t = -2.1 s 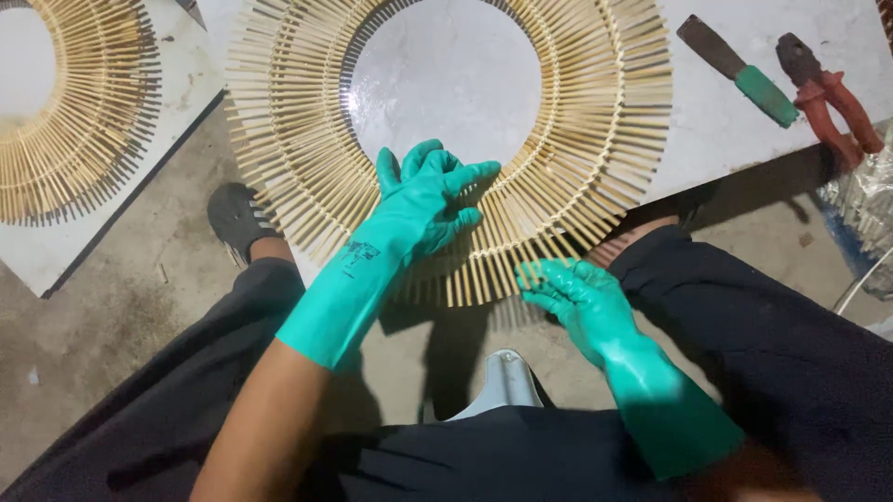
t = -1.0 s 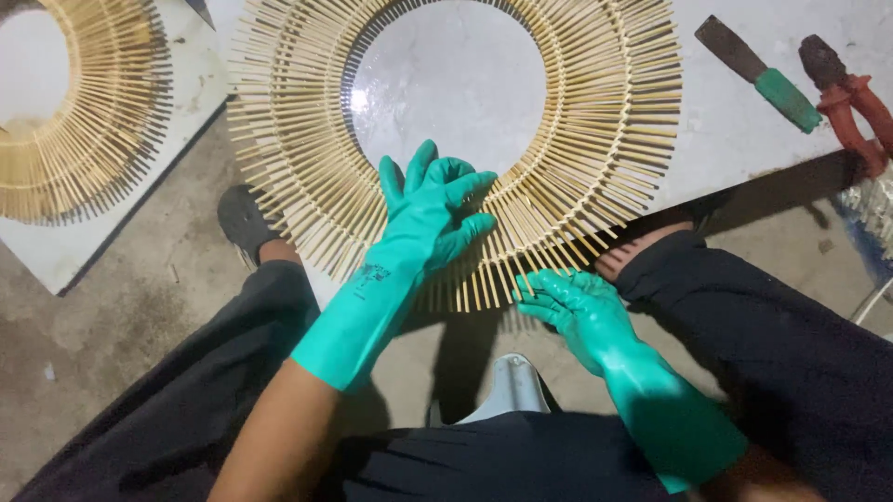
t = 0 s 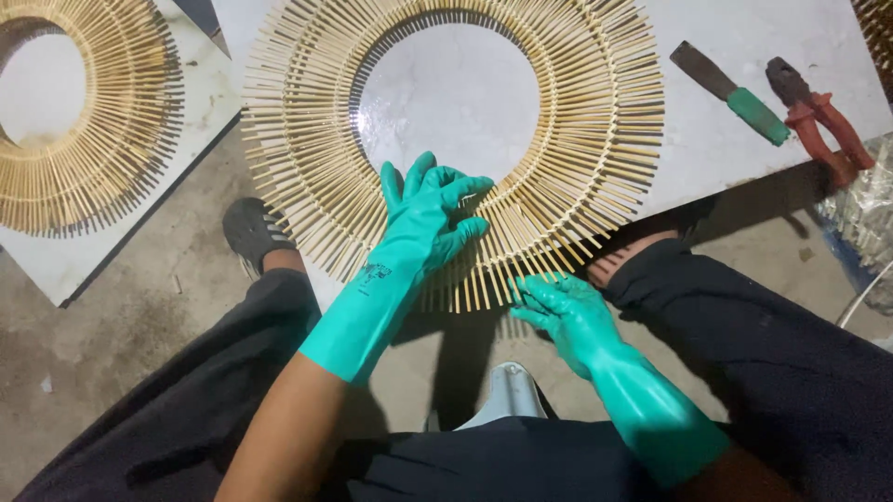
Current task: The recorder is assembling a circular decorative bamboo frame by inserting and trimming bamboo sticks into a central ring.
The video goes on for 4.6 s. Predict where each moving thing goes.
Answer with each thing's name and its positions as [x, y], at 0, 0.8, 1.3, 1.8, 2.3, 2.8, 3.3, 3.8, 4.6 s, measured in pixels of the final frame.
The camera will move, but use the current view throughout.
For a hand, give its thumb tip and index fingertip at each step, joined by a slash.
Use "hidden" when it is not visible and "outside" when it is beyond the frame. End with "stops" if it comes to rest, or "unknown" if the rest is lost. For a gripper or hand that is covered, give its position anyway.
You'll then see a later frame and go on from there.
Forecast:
circular bamboo stick frame: [449, 106] [451, 125] stops
left hand: [484, 234]/[486, 188] [465, 244]/[473, 202] [482, 235]/[487, 195] [467, 239]/[478, 203] [487, 233]/[487, 194] [478, 231]/[483, 202] stops
right hand: [538, 287]/[530, 283] [547, 293]/[533, 289] [554, 287]/[542, 280] [544, 295]/[531, 290] [545, 294]/[531, 291] [536, 297]/[525, 289] [540, 301]/[539, 295] [551, 300]/[543, 294] [538, 305]/[530, 298]

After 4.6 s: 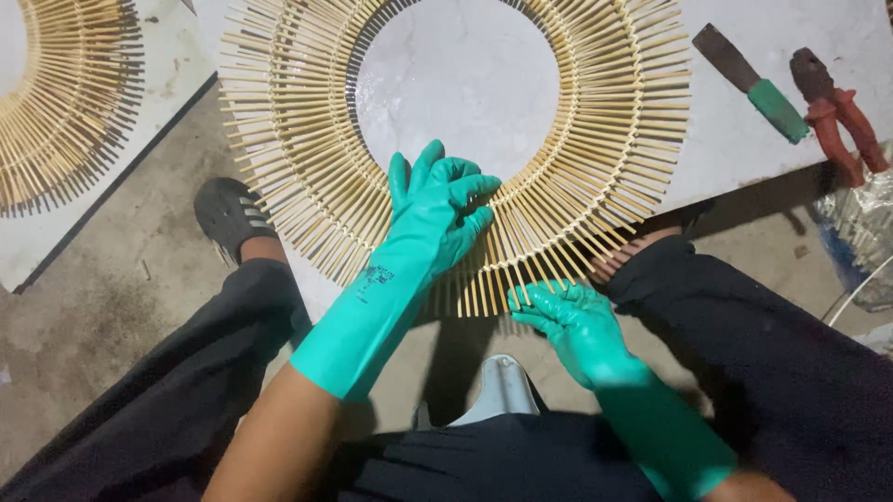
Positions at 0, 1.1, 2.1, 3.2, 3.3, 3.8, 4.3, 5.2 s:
circular bamboo stick frame: [458, 95] [457, 97] [460, 92] [456, 88] [456, 88] [459, 85] [457, 83] [466, 74]
left hand: [486, 219]/[492, 187] [484, 222]/[489, 186] [490, 219]/[495, 185] [494, 220]/[491, 177] [493, 219]/[492, 177] [493, 217]/[495, 177] [490, 209]/[485, 175] [503, 169]/[499, 169]
right hand: [543, 298]/[533, 290] [533, 295]/[524, 288] [546, 292]/[537, 287] [555, 288]/[544, 282] [554, 288]/[542, 281] [558, 281]/[544, 276] [544, 285]/[533, 281] [534, 287]/[523, 284]

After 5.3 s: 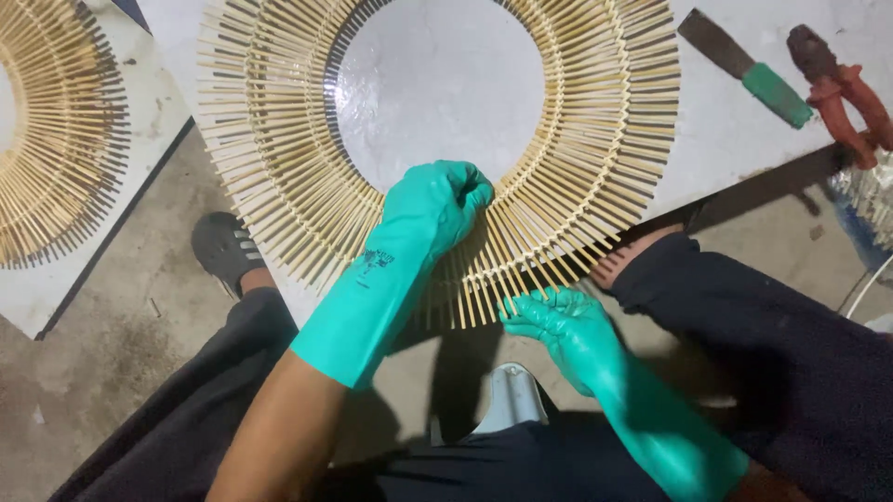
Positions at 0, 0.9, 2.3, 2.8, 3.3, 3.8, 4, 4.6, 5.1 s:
circular bamboo stick frame: [440, 96] [445, 104] [419, 117] [428, 119] [431, 113] [429, 114] [433, 109] [428, 113] [435, 112]
left hand: [485, 190]/[482, 190] [502, 192]/[490, 194] [480, 199]/[476, 199] [478, 204]/[469, 205] [484, 199]/[475, 201] [475, 211]/[470, 208] [484, 201]/[473, 205] [483, 204]/[479, 201] [492, 200]/[477, 201]
right hand: [530, 307]/[523, 304] [560, 299]/[550, 294] [542, 302]/[529, 298] [537, 312]/[523, 306] [540, 305]/[528, 297] [547, 302]/[532, 296] [539, 302]/[527, 298] [557, 295]/[538, 286] [550, 300]/[532, 292]

